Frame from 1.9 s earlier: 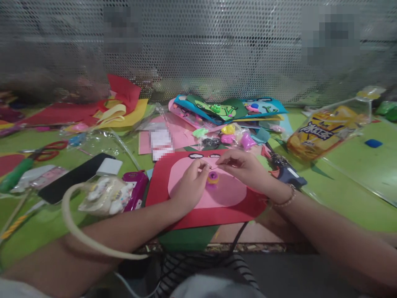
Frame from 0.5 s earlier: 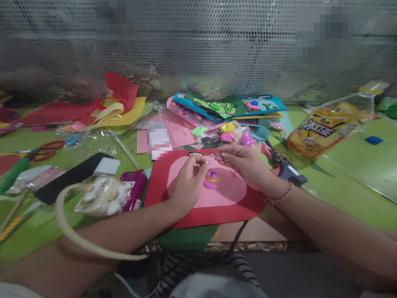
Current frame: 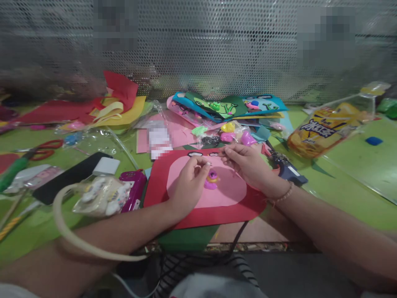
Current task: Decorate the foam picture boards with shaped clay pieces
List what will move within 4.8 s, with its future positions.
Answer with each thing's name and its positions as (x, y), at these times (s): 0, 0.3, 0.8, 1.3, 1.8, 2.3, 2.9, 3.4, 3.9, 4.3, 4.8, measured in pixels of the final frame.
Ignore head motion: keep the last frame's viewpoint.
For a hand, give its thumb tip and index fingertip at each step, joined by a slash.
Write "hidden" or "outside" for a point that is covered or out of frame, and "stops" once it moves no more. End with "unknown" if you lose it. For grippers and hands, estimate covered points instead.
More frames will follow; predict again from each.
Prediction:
tiny white clay bit: (223, 151) (228, 148) (231, 149) (224, 160) (221, 161) (224, 156) (225, 155) (223, 156) (223, 160) (222, 159) (222, 157)
left hand: (209, 163)/(208, 168) (209, 165)/(209, 168) (213, 168)/(213, 171) (238, 221)/(239, 226) (233, 221)/(236, 224) stops
right hand: (224, 151)/(222, 153) (227, 146)/(226, 155) (226, 150)/(229, 153) (221, 161)/(225, 156) (220, 162)/(221, 159) (222, 158)/(217, 157) (222, 158)/(217, 157) (222, 157)/(219, 155) (224, 162)/(226, 158) (222, 161)/(219, 160) (222, 159)/(216, 158)

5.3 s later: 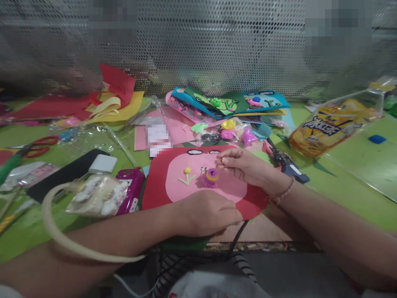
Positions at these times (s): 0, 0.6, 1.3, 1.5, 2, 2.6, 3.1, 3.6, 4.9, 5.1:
tiny white clay bit: (223, 159) (224, 163) (215, 163) (215, 164) (211, 170) (208, 171) (207, 171) (209, 171) hidden hidden
left hand: (235, 221)/(234, 223) (234, 219)/(235, 223) (235, 219)/(234, 223) (233, 220)/(234, 224) (234, 218)/(235, 223) (233, 219)/(234, 224) (233, 220)/(234, 223) (233, 217)/(234, 221) (215, 188)/(215, 191) (215, 188)/(213, 193)
right hand: (223, 161)/(220, 157) (223, 164)/(221, 158) (217, 166)/(219, 163) (216, 167)/(216, 165) (212, 170)/(213, 171) (210, 172)/(208, 172) (209, 172)/(208, 172) (212, 172)/(209, 171) (219, 172)/(213, 173) (219, 171)/(214, 174)

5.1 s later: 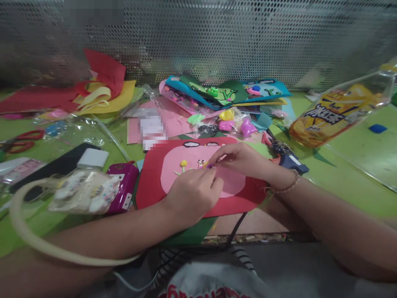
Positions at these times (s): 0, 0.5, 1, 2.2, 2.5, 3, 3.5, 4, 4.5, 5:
left hand: (212, 181)/(211, 186) (212, 183)/(213, 184) (217, 193)/(215, 199) (213, 187)/(213, 191) (212, 185)/(213, 187) stops

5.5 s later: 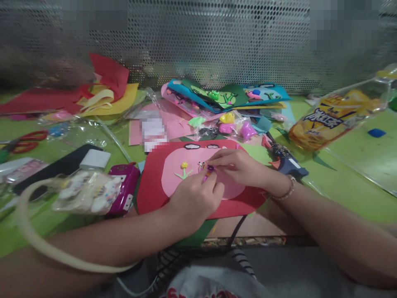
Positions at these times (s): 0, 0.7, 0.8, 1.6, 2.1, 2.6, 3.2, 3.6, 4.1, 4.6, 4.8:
small white clay lump: hidden hidden hidden (218, 170) (218, 176) (219, 173) (217, 167) (223, 175) (211, 164) (230, 193) (233, 201)
left hand: (212, 189)/(213, 190) (237, 214)/(227, 215) (236, 215)/(227, 216) (222, 172)/(223, 182) (221, 172)/(214, 195) (222, 167)/(214, 193) (220, 163)/(215, 189) (227, 170)/(219, 194) (216, 165)/(217, 182) (229, 195)/(229, 201) (231, 203)/(231, 211)
right hand: (219, 166)/(204, 168) (212, 166)/(204, 158) (212, 167)/(205, 158) (231, 178)/(229, 179) (218, 185)/(224, 190) (218, 180)/(223, 187) (220, 176)/(217, 183) (220, 187)/(224, 188) (216, 166)/(214, 166) (217, 155)/(214, 153) (215, 160)/(218, 158)

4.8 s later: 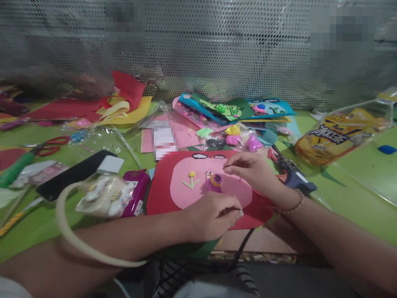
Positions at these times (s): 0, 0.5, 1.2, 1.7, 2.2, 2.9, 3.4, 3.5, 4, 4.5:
small white clay lump: (241, 213) (242, 216) (242, 220) stops
left hand: (239, 215)/(238, 222) (239, 217)/(239, 226) (240, 221)/(239, 230) (239, 220)/(240, 229) (239, 219)/(240, 229) (239, 221)/(240, 230) stops
right hand: (224, 170)/(226, 168) (226, 164)/(223, 169) (221, 174)/(222, 175) (221, 171)/(218, 165) (224, 168)/(218, 164) (226, 171)/(223, 166) (225, 169)/(219, 164) (226, 171)/(223, 166) (226, 168)/(220, 163) (228, 169)/(231, 166)

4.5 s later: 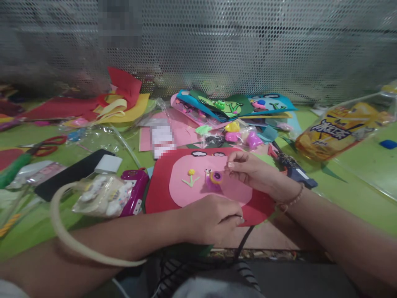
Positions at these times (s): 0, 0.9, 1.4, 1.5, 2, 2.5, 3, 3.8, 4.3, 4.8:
tiny white clay ball: (229, 165) (230, 164) (229, 163) (229, 162) (227, 163) (225, 167) (227, 166) (229, 162) (227, 171) (228, 156)
right hand: (227, 167)/(230, 163) (228, 165)/(230, 164) (228, 164)/(228, 166) (228, 163)/(230, 165) (227, 166)/(227, 163) (226, 169)/(227, 164) (228, 167)/(228, 165) (228, 164)/(227, 168) (227, 172)/(227, 163) (226, 157)/(225, 167)

